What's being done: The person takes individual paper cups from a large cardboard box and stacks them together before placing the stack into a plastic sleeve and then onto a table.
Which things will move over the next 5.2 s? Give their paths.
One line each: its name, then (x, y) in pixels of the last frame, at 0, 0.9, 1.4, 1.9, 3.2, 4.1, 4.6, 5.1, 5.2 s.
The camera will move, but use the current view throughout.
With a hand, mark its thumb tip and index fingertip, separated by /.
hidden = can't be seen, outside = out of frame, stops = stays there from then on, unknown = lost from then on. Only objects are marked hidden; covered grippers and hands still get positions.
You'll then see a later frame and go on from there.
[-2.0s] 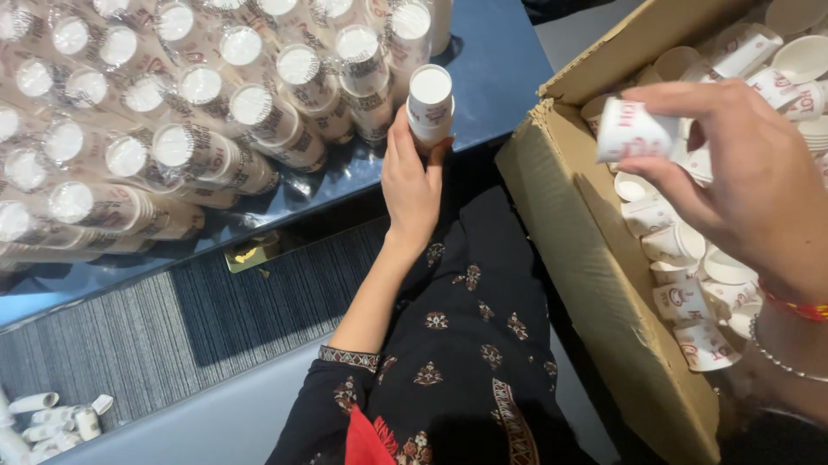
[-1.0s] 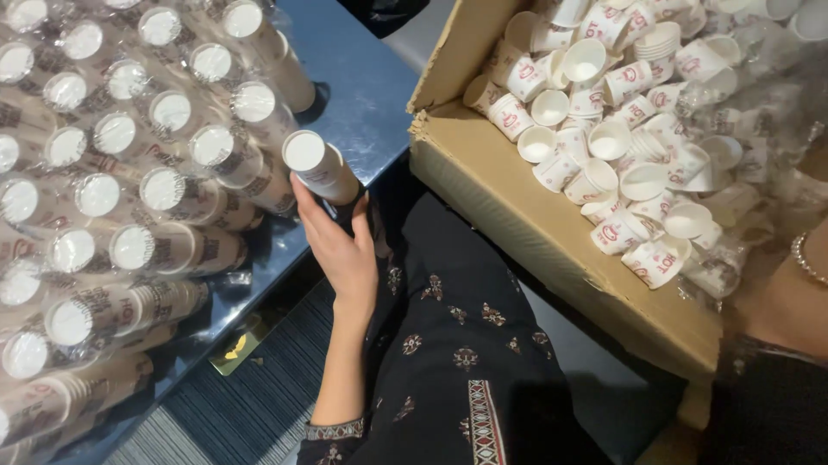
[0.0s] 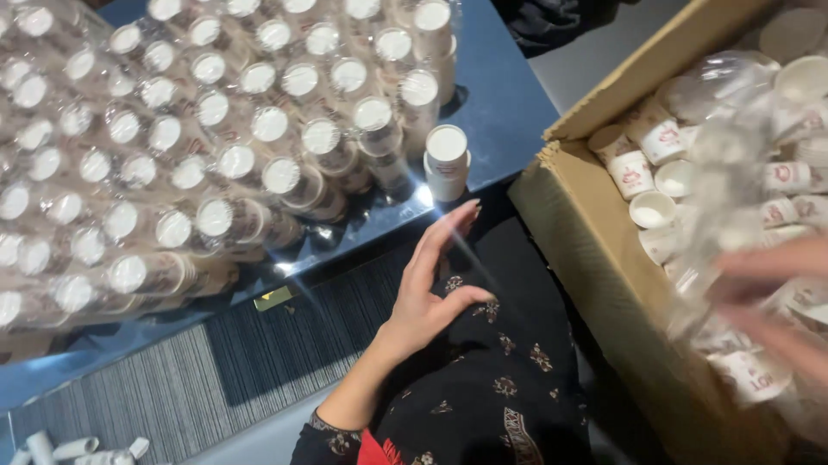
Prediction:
tall stack of white paper cups: (446, 163) (446, 163) (446, 163) (446, 163) (446, 163) (461, 147) (473, 232) (482, 260) (476, 260)
clear plastic sleeve: hidden (457, 345) (133, 385) (462, 260) (514, 144) (465, 125) (473, 229) (485, 256) (479, 256)
left hand: (487, 295)/(464, 213) (417, 195)/(420, 187) (313, 119)/(309, 102) (417, 152)/(410, 153) (435, 129)/(446, 127) (434, 174)/(434, 165) (463, 192)/(479, 186) (506, 303)/(484, 198) (488, 284)/(481, 202)

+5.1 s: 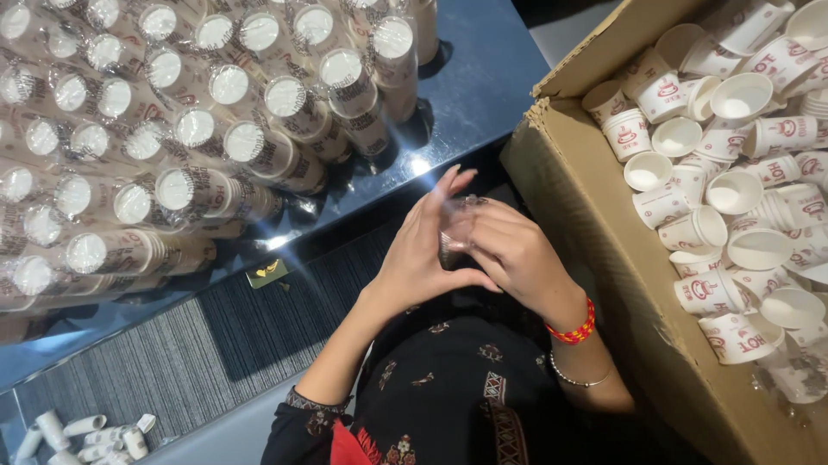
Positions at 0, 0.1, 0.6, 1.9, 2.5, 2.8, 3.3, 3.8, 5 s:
tall stack of white paper cups: (457, 232) (451, 234) (461, 238) (475, 221) (447, 41) (441, 25) stops
clear plastic sleeve: (458, 227) (452, 229) (461, 234) (475, 221) (449, 38) (443, 21) stops
left hand: (484, 274)/(453, 169) (467, 259)/(453, 176) (485, 251)/(474, 212) (417, 198)/(421, 170) (417, 232)/(417, 211) (516, 325)/(515, 266) (557, 320)/(560, 233) (484, 258)/(492, 247) (568, 266)/(594, 247)
right hand: (462, 249)/(456, 233) (465, 259)/(462, 241) (471, 253)/(465, 240) (472, 254)/(515, 216) (440, 93)/(480, 43) (437, 117)/(492, 53) outside unknown

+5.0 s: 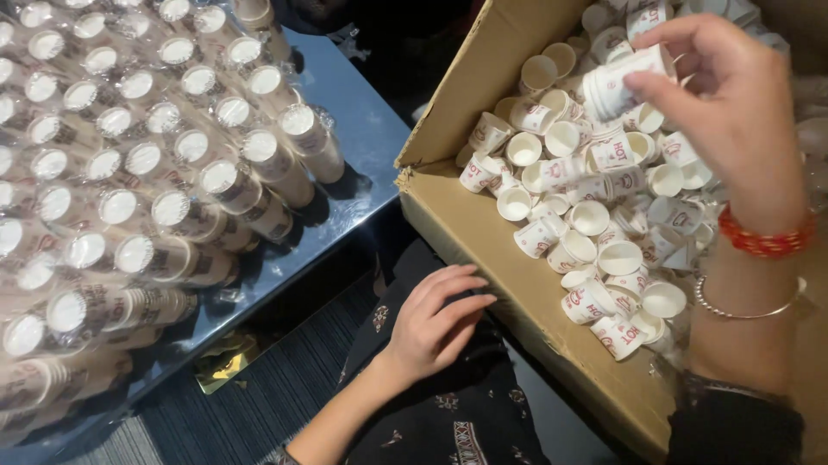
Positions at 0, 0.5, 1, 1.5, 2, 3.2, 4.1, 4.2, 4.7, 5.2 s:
stack of red-printed paper cups: (629, 80) (637, 97) (470, 215) (479, 235) (464, 236) (466, 232) (474, 230) (474, 229) (470, 231) (464, 233)
small bunch of nested paper cups: hidden hidden hidden (538, 153) (488, 233) (501, 209) hidden hidden hidden hidden
small bunch of nested paper cups: hidden hidden hidden hidden hidden hidden (588, 120) (588, 125) (570, 135) (505, 221)
left hand: (475, 317)/(486, 297) (515, 272)/(503, 222) (456, 240)/(460, 235) (452, 240)/(463, 239) (446, 240)/(460, 234) (455, 244)/(462, 231) (459, 248)/(463, 232) stops
right hand: (627, 90)/(637, 51) (606, 121)/(654, 50) (496, 204)/(479, 169) (530, 166)/(551, 132) (497, 238)/(489, 198) (501, 231)/(500, 190) (573, 138)/(593, 120) (572, 139)/(595, 109) (572, 143)/(584, 107) (520, 236)/(506, 193)

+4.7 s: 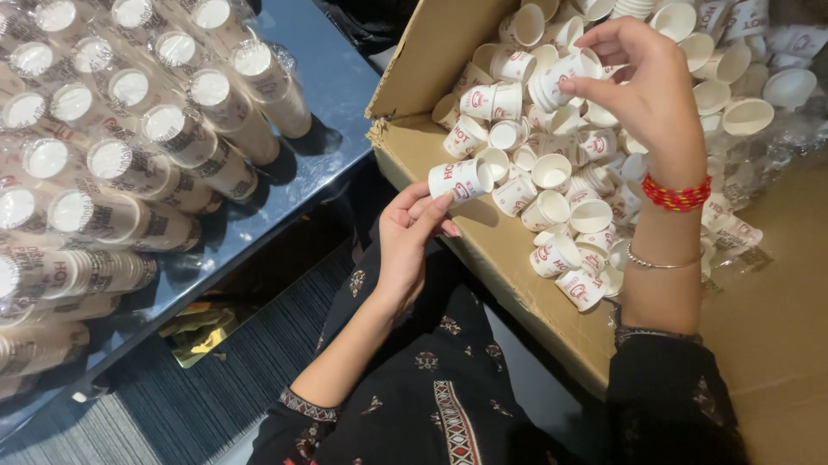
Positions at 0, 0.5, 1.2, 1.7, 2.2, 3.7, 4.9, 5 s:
small bunch of nested paper cups: (565, 79) (497, 164) hidden hidden hidden hidden hidden hidden
small bunch of nested paper cups: hidden hidden (530, 115) (532, 95) (548, 92) hidden hidden hidden
right hand: (567, 87)/(582, 47) (512, 179)/(499, 134) (550, 130)/(535, 97) (540, 92)/(553, 31) (565, 98)/(612, 26) (495, 162)/(479, 138) (578, 164)/(574, 119) (580, 169)/(578, 125)

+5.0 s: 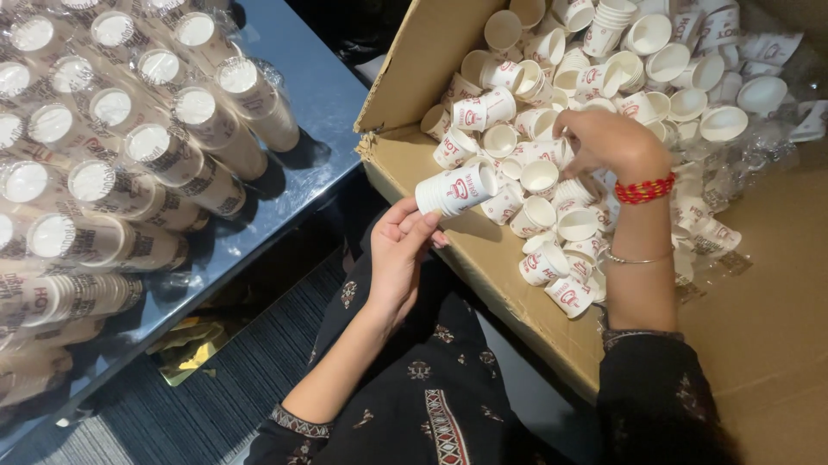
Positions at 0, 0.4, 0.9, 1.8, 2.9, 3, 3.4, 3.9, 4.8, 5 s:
small bunch of nested paper cups: hidden hidden hidden hidden hidden hidden hidden (528, 152) (547, 94) (538, 98)
right hand: (567, 174)/(562, 130) (566, 84)/(580, 70) (558, 89)/(581, 49) (497, 142)/(485, 123) (518, 171)/(534, 154) (501, 201)/(516, 184) (534, 123)/(556, 101) (527, 165)/(534, 127) (541, 106)/(551, 74) (548, 103)/(551, 70)

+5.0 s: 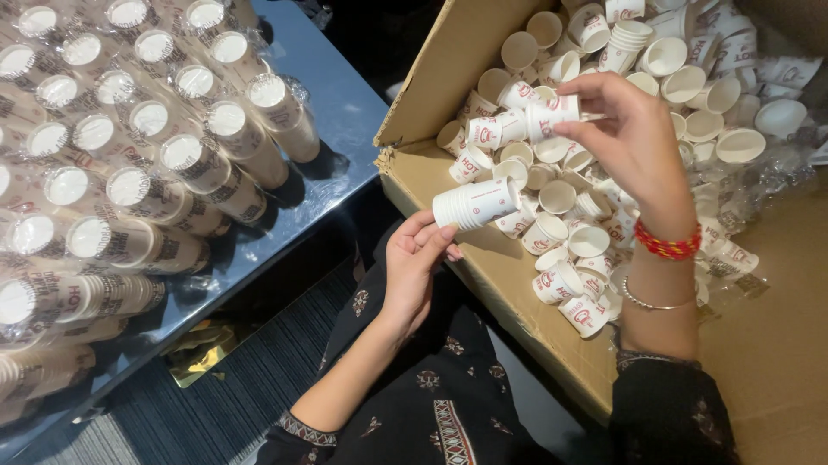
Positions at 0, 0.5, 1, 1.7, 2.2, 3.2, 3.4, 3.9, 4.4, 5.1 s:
stack of red-printed paper cups: (475, 204) (479, 198) (482, 190) (501, 223) (490, 217) (498, 218) (495, 216) (501, 215) stops
small bunch of nested paper cups: (552, 118) (500, 183) hidden hidden hidden hidden hidden hidden hidden hidden
white paper cup with red print: hidden hidden (487, 193) (521, 139) (505, 201) hidden hidden hidden hidden hidden
small bunch of nested paper cups: hidden hidden hidden hidden hidden (568, 115) (569, 111) (520, 199) hidden hidden
left hand: (449, 230)/(450, 212) (462, 238)/(426, 195) (498, 225)/(470, 159) (519, 250)/(497, 211) (507, 238)/(486, 189) (506, 240)/(490, 192) (501, 240)/(486, 190) (507, 245)/(490, 193) stops
right hand: (562, 122)/(566, 91) (505, 203)/(502, 160) (503, 228)/(500, 175) (542, 144)/(556, 136) (559, 216)/(530, 184) (564, 131)/(563, 90) (575, 128)/(586, 81) (533, 211)/(510, 162) (545, 164)/(570, 142) (576, 207)/(562, 155)

